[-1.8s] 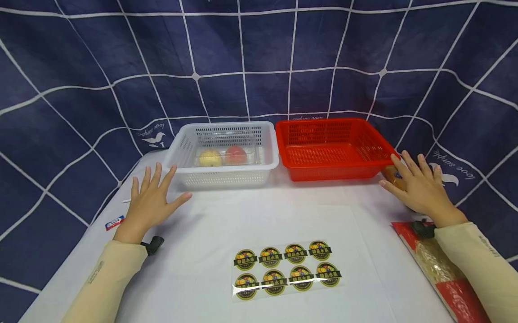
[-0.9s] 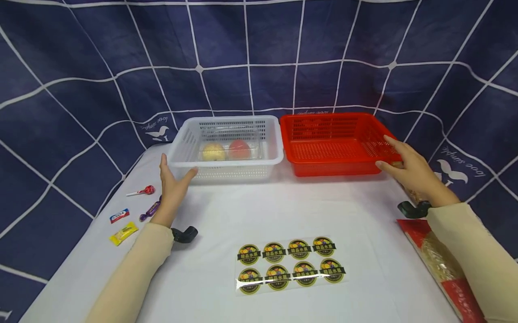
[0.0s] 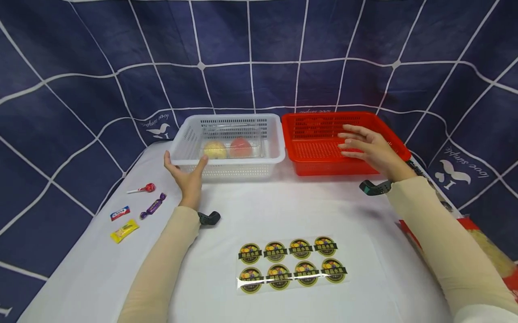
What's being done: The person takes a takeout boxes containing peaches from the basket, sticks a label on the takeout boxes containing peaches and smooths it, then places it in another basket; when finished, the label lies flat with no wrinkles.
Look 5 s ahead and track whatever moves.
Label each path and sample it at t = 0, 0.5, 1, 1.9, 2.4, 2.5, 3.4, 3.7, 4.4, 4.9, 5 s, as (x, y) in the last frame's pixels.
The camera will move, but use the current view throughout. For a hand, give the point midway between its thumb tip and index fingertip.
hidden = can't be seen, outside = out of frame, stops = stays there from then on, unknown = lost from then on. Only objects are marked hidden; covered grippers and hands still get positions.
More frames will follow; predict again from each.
clear plastic takeout box of peaches: (232, 144) (232, 144) (232, 144) (232, 144) (232, 144) (232, 144) (230, 145) (231, 141) (242, 128) (252, 124) (255, 123)
right hand: (343, 132) (314, 131) (289, 128) (257, 120) (255, 125) (255, 128) (246, 137) (248, 132) (265, 109) (282, 106) (285, 106)

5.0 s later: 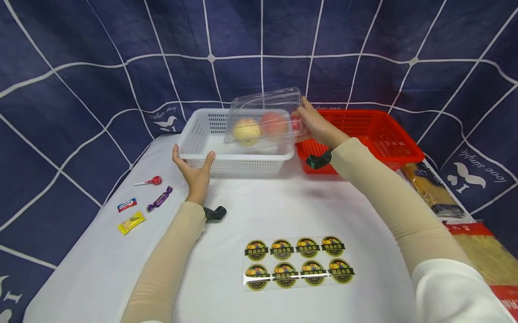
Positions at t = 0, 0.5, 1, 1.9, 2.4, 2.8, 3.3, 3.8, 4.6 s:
clear plastic takeout box of peaches: (265, 119) (279, 124) (291, 140) (299, 192) stops
left hand: (188, 147) (187, 147) (187, 147) (188, 147) (187, 147) (187, 147) (199, 141) (238, 189) (239, 246)
right hand: (297, 102) (316, 109) (328, 127) (339, 183) (334, 188) (334, 185) (331, 176) (293, 190) (255, 254)

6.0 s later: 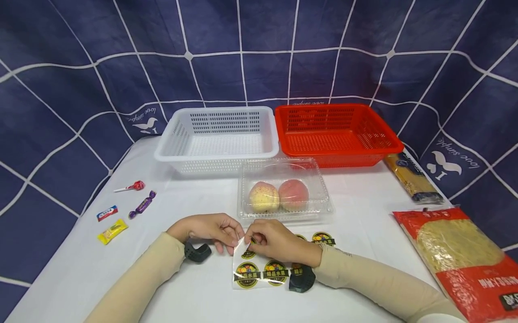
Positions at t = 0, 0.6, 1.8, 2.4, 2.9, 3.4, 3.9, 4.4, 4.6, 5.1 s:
clear plastic takeout box of peaches: (282, 189) (282, 189) (282, 189) (282, 189) (282, 189) (282, 189) (282, 190) (279, 194) (277, 195) (282, 165)
round black and gold fruit label: (249, 250) (252, 249) (283, 173) (283, 174) (282, 178) (282, 178) (281, 180) (278, 183) (278, 183) (282, 151)
left hand: (235, 249) (234, 245) (236, 174) (240, 180) (240, 180) (242, 181) (239, 180) (236, 182) (233, 181) (232, 149)
right hand: (244, 249) (247, 249) (276, 172) (276, 174) (290, 171) (357, 126) (412, 128) (398, 143) stops

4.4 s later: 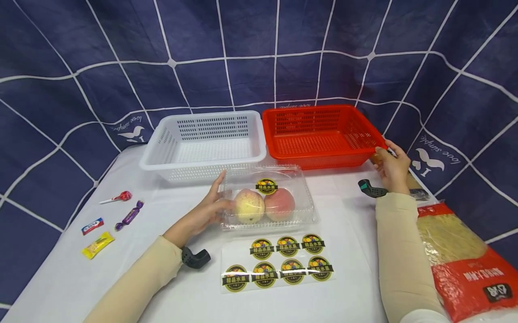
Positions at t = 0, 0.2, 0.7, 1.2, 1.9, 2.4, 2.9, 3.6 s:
clear plastic takeout box of peaches: (267, 197) (265, 199) (267, 169) (294, 123) (320, 120) (322, 134) stops
round black and gold fruit label: (266, 187) (266, 187) (267, 155) (291, 108) (319, 108) (321, 126) stops
left hand: (224, 187) (220, 186) (217, 155) (247, 112) (282, 113) (290, 122) (292, 124) (298, 112)

